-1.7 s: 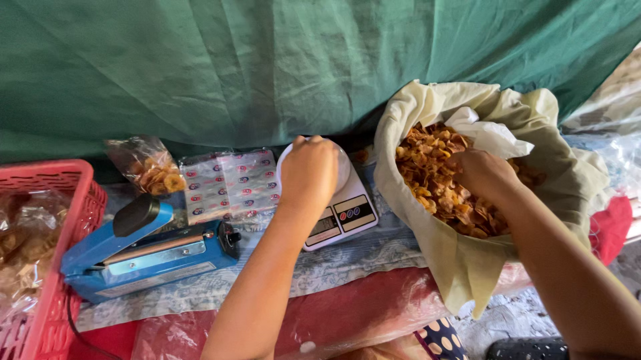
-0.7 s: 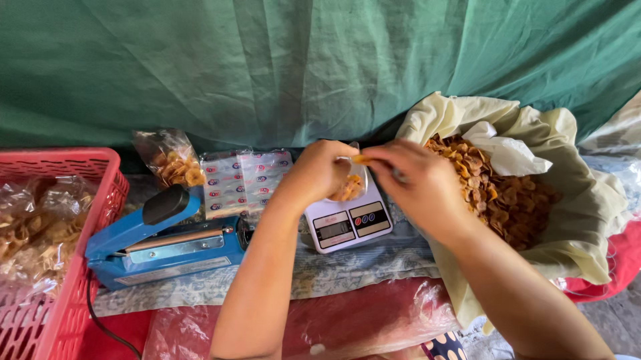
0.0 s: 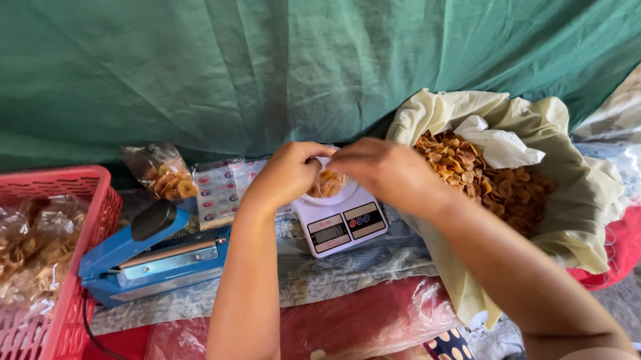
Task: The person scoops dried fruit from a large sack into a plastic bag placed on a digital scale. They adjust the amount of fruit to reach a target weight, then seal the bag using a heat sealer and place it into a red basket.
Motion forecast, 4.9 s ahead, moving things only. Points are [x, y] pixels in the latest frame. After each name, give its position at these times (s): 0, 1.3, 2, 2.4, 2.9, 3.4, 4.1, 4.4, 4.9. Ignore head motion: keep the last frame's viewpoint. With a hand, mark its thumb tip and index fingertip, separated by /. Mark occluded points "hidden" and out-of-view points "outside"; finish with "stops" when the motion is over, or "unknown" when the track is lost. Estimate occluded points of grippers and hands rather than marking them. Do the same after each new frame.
clear plastic bag of dried fruit: [327, 181] [331, 180] [342, 175] [345, 171] [340, 169] [337, 171] [343, 176] [332, 157] [334, 164]
left hand: [314, 166]/[334, 154] [321, 164]/[346, 153] [331, 184]/[349, 176] [333, 186]/[348, 180] [332, 189]/[342, 179] [331, 162]/[327, 163] [329, 162]/[341, 153] [319, 149]/[332, 134] [325, 178]/[339, 178]
right hand: [355, 175]/[332, 165] [350, 168]/[337, 158] [380, 184]/[363, 177] [423, 174]/[414, 162] [449, 179]/[451, 171] [460, 179]/[451, 165] [366, 160]/[357, 148] [369, 152]/[361, 140] [401, 155]/[397, 146]

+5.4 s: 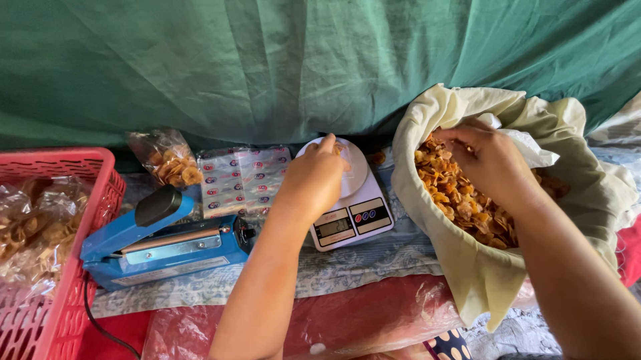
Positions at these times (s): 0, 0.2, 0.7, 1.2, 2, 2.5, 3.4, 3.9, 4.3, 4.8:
clear plastic bag of dried fruit: [343, 158] [341, 157] [337, 154] [336, 154] [338, 161] [337, 162] [332, 156] [333, 154] [325, 156] [344, 169]
left hand: [331, 176]/[345, 173] [333, 173]/[345, 174] [332, 175]/[342, 171] [329, 174]/[339, 172] [324, 173]/[336, 161] [330, 170]/[339, 160] [323, 170]/[328, 171] [326, 179]/[338, 172] [320, 173]/[319, 172] [324, 171]/[318, 170]
right hand: [450, 148]/[439, 135] [454, 165]/[443, 159] [442, 168]/[439, 162] [475, 161]/[465, 158] [471, 188]/[478, 177] [462, 176]/[462, 171] [380, 162]/[379, 155] [372, 187]/[355, 170] [367, 180]/[347, 160] [372, 166]/[379, 170]

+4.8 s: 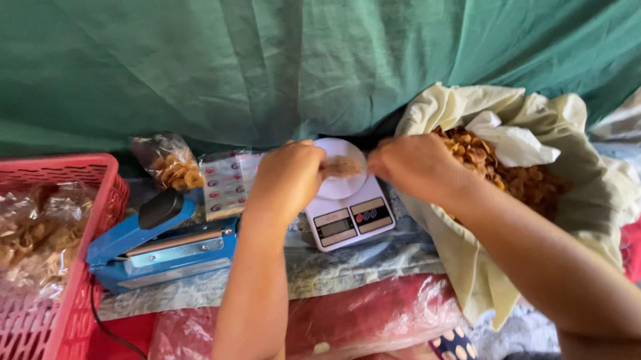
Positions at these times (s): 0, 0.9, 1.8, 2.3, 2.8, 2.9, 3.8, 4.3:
clear plastic bag of dried fruit: [343, 166] [323, 112] [303, 101] [333, 107] [362, 80] [365, 80] [323, 110] [325, 125]
left hand: [323, 169]/[317, 169] [313, 122]/[287, 82] [287, 100]/[293, 102] [315, 110]/[315, 102] [318, 114]/[324, 118] [319, 116]/[327, 119] [297, 106]/[311, 105] [316, 103]/[320, 104]
right hand: [371, 163]/[377, 167] [346, 91]/[350, 74] [349, 100]/[342, 99] [352, 96]/[346, 93] [395, 84]/[385, 85] [398, 80]/[389, 80] [359, 97]/[353, 88] [366, 91]/[359, 85]

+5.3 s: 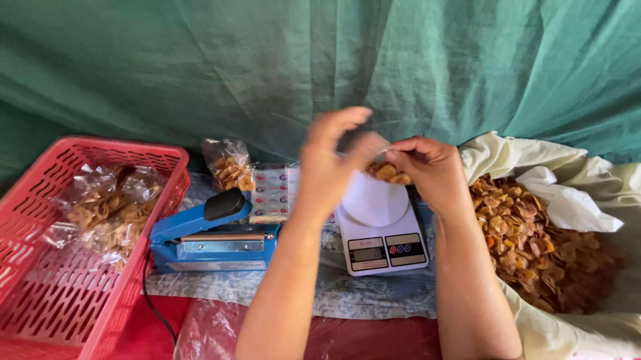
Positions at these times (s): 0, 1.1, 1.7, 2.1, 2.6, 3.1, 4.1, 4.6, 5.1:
clear plastic bag of dried fruit: [387, 168] [382, 186] [214, 168] [217, 170] [237, 169] stops
small clear plastic bag: hidden hidden hidden hidden hidden hidden hidden [376, 142] [382, 155]
left hand: [362, 132]/[357, 124] [386, 143]/[377, 142] [366, 140]/[359, 133] [364, 142]/[357, 139] [360, 140]/[352, 131] [330, 203]/[333, 191] [311, 192]/[311, 191] [317, 154]/[355, 156] [359, 164]/[350, 176]
right hand: [390, 154]/[388, 150] [387, 161]/[384, 157] [236, 167]/[235, 163] [243, 162]/[248, 158] [368, 193]/[364, 187] [349, 206]/[347, 200] [321, 224]/[318, 218] [408, 160]/[402, 160] [410, 165]/[404, 158]

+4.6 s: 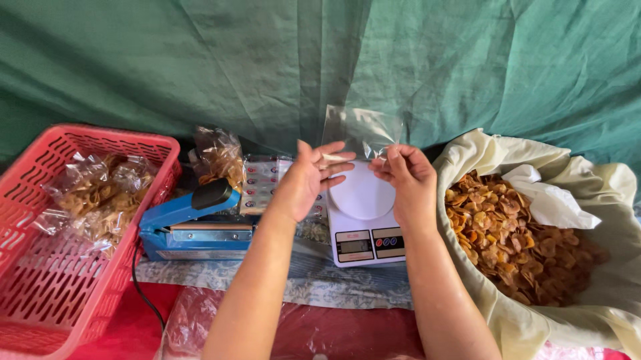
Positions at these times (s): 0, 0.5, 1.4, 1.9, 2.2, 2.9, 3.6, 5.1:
small clear plastic bag: [363, 133] [369, 147] [375, 171] [401, 166] [439, 177] [419, 176] [419, 178] [405, 170]
left hand: [302, 144]/[341, 147] [346, 156]/[337, 167] [372, 175]/[362, 176] [385, 166]/[398, 153] [421, 183]/[435, 170] [400, 179]/[410, 164] [401, 183]/[413, 169] [390, 172]/[401, 154]
right hand: [393, 152]/[388, 152] [396, 157]/[391, 150] [381, 168]/[387, 158] [420, 176]/[413, 160] [475, 193]/[462, 180] [528, 194]/[524, 192] [519, 203]/[507, 186] [527, 197]/[532, 187]

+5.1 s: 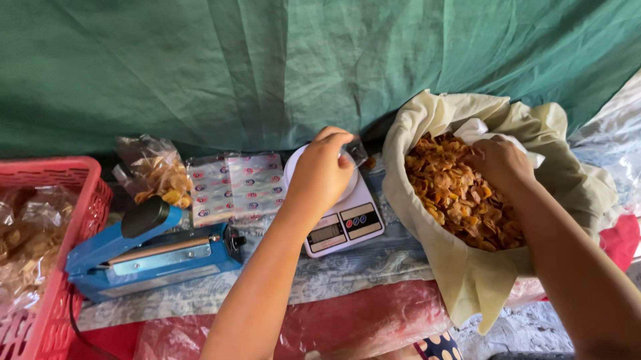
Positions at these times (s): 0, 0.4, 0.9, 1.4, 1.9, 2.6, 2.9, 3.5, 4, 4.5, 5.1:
small clear plastic bag: [355, 153] [376, 167] [373, 176] [364, 156] [378, 173] [360, 157] [360, 154] [359, 155] [368, 166] [366, 172] [353, 154]
left hand: [341, 158]/[348, 137] [367, 180]/[378, 159] [376, 184]/[383, 166] [360, 177]/[369, 149] [376, 189]/[387, 164] [349, 169]/[361, 152] [351, 169]/[363, 149] [348, 170]/[362, 149] [356, 178]/[371, 154] [365, 181]/[371, 158] [344, 163]/[355, 140]
right hand: [470, 156]/[473, 146] [450, 144]/[441, 135] [389, 178]/[377, 173] [445, 173]/[441, 164] [424, 169]/[417, 161] [443, 186]/[447, 174] [466, 175]/[457, 171] [470, 172]/[464, 168] [419, 161]/[413, 151] [390, 175]/[372, 168] [460, 208]/[450, 186]

